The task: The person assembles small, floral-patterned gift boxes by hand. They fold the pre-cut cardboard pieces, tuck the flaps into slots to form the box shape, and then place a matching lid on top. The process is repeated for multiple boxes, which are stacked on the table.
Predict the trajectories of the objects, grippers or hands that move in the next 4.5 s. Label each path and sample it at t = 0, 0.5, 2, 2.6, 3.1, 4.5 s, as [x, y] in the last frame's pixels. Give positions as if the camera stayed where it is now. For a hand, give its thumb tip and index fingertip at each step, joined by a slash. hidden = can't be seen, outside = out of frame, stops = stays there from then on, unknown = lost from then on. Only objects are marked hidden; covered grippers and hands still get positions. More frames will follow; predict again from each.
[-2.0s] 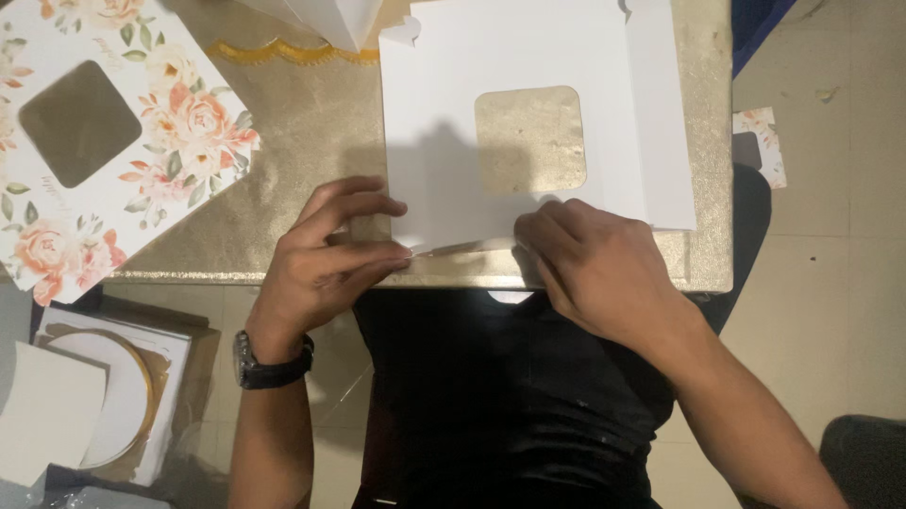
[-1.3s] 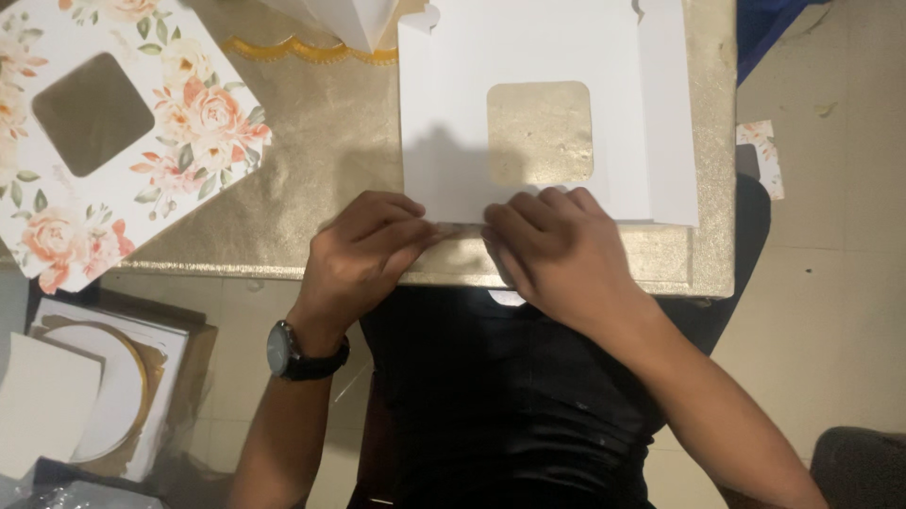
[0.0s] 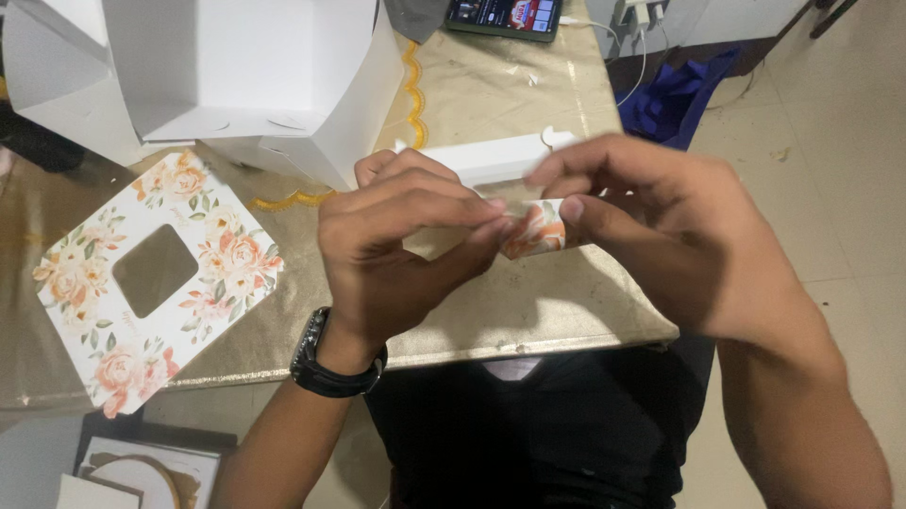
floral cardboard box lid with window: [512, 191] [526, 178] [580, 175] [657, 127] [568, 209] [520, 334]
left hand: [507, 228]/[494, 219] [511, 204]/[497, 201] [508, 276]/[511, 245] [653, 243]/[650, 228] [640, 268]/[652, 314] [638, 327]/[654, 322]
right hand: [563, 207]/[539, 188] [557, 199]/[555, 149] [533, 255]/[508, 226] [639, 227]/[736, 215] [775, 287]/[800, 260] [720, 335]/[729, 288]

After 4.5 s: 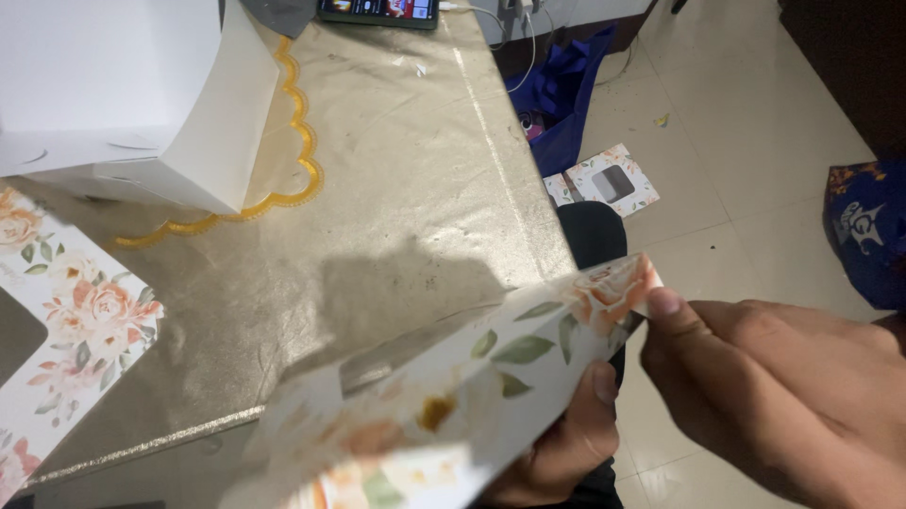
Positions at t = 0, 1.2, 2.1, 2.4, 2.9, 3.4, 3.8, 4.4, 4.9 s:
floral cardboard box lid with window: [446, 389] [480, 338] [504, 348] [532, 315] [536, 320] [529, 318] [538, 319] [559, 330] [551, 330]
left hand: [571, 362]/[587, 349] outside/[593, 450] [429, 275]/[422, 261] [446, 345]/[438, 317] [445, 374]/[452, 335] [435, 378]/[440, 349] [464, 386]/[455, 353] [488, 395]/[469, 349] [507, 380]/[500, 353]
right hand: [652, 347]/[654, 301] [683, 213]/[705, 189] [526, 266]/[513, 247] [524, 282]/[520, 268] [546, 318]/[535, 299] [581, 365]/[542, 308] [554, 354]/[527, 320] [573, 369]/[555, 359] [572, 373]/[574, 339]

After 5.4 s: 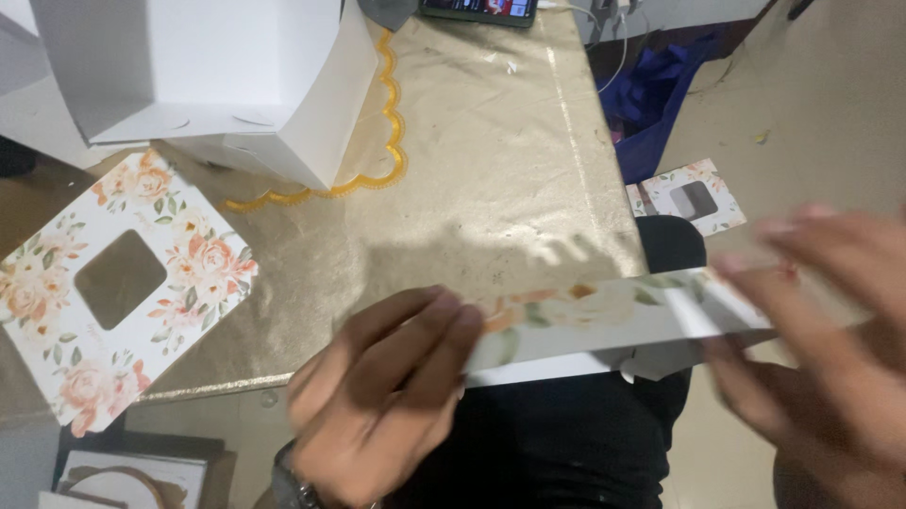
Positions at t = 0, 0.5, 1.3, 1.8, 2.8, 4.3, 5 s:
floral cardboard box lid with window: [602, 328] [604, 380] [559, 322] [549, 288] [529, 257] [547, 259] [560, 228]
left hand: [464, 331]/[471, 310] [400, 400]/[404, 394] [465, 224]/[462, 215] [485, 202]/[492, 169] [452, 376]/[459, 375] [472, 300]/[445, 246] [483, 301]/[483, 175]
right hand: [710, 322]/[722, 302] [778, 430]/[817, 373] [646, 192]/[652, 185] [658, 264]/[666, 239] [581, 438]/[574, 393] [552, 295]/[557, 286] [541, 286]/[547, 287]

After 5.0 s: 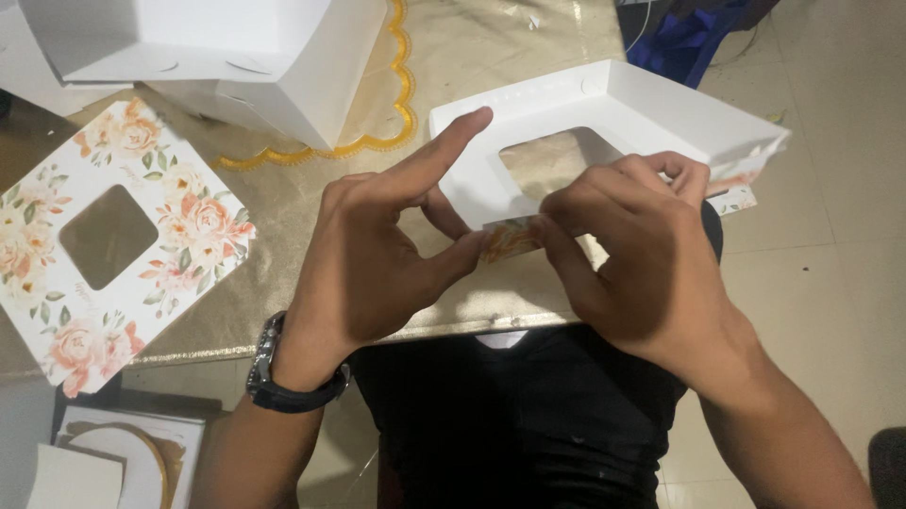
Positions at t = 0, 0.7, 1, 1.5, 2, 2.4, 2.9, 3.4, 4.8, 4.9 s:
floral cardboard box lid with window: [566, 167] [580, 162] [578, 171] [578, 160] [556, 160] [539, 164] [536, 173] [544, 181] [508, 152] [518, 146]
left hand: [484, 242]/[487, 107] [486, 236]/[477, 95] [512, 253]/[509, 158] [520, 240]/[502, 122] [499, 284]/[449, 226] [504, 310]/[455, 247] [493, 253]/[481, 227] [499, 267]/[480, 259] [567, 281]/[577, 230] [575, 249]/[583, 250]
right hand: [543, 230]/[550, 230] [542, 227]/[546, 225] [548, 269]/[534, 246] [554, 245]/[538, 233] [534, 252]/[498, 227] [553, 264]/[493, 250] [554, 246]/[551, 215] [578, 245]/[568, 236] [591, 213]/[588, 214] [580, 241]/[577, 222]

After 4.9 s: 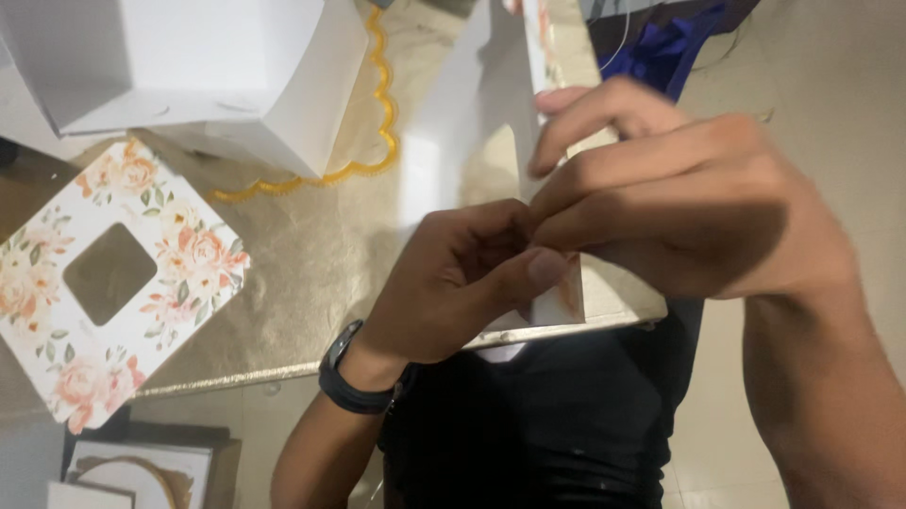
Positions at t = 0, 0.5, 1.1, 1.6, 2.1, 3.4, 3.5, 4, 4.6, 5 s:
floral cardboard box lid with window: [488, 170] [491, 96] [446, 252] [441, 288] [488, 278] [598, 335] [605, 328] [608, 330] [617, 326] [620, 335]
left hand: [551, 265]/[561, 265] [531, 206]/[570, 215] [612, 272]/[601, 274] [607, 291]/[598, 272] [614, 292]/[635, 277] [528, 312]/[536, 286] [520, 317]/[522, 296] [521, 358]/[525, 344] [519, 348]/[532, 335] [519, 370]/[541, 346]
right hand: [553, 258]/[548, 240] [598, 271]/[650, 249] [682, 254]/[697, 223] [653, 289]/[675, 256] [629, 257]/[652, 201] [638, 293]/[637, 259] [626, 307]/[620, 277] [626, 355]/[600, 294] [608, 343]/[628, 313] [623, 343]/[635, 325]

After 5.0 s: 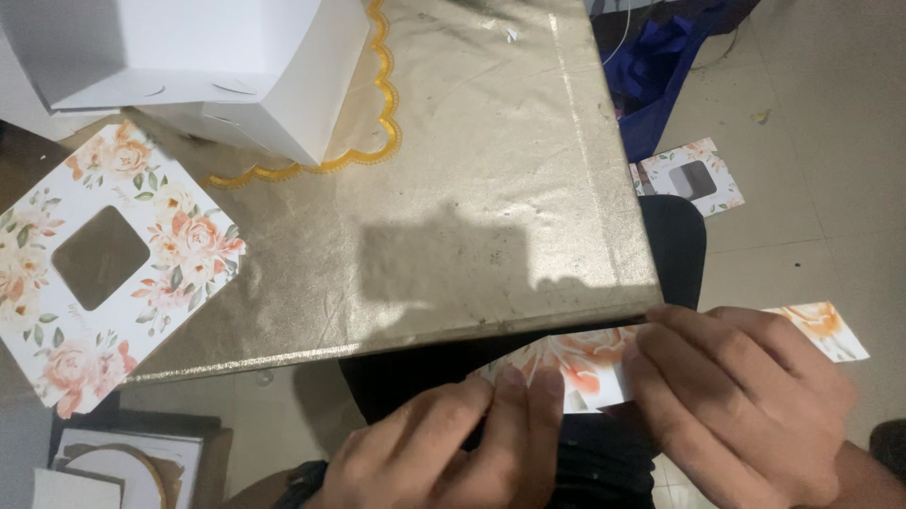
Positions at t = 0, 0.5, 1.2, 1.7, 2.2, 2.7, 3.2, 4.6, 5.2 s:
floral cardboard box lid with window: [623, 370] [658, 382] [517, 198] [468, 276] [476, 262] [468, 248] [451, 203] [487, 231] [521, 273]
left hand: [519, 401]/[543, 379] [519, 432]/[542, 430] [578, 449]/[576, 438] [584, 408]/[527, 384] [521, 345]/[504, 340] [536, 334]/[525, 328] [536, 360]/[545, 327] [507, 346]/[511, 329] [483, 399]/[462, 329]
right hand: [624, 375]/[637, 359] [634, 382]/[630, 396] [589, 431]/[588, 406] [606, 381]/[577, 372] [611, 350]/[613, 343] [606, 344]/[615, 333] [611, 352]/[621, 319] [602, 324]/[608, 312] [651, 316]/[655, 264]

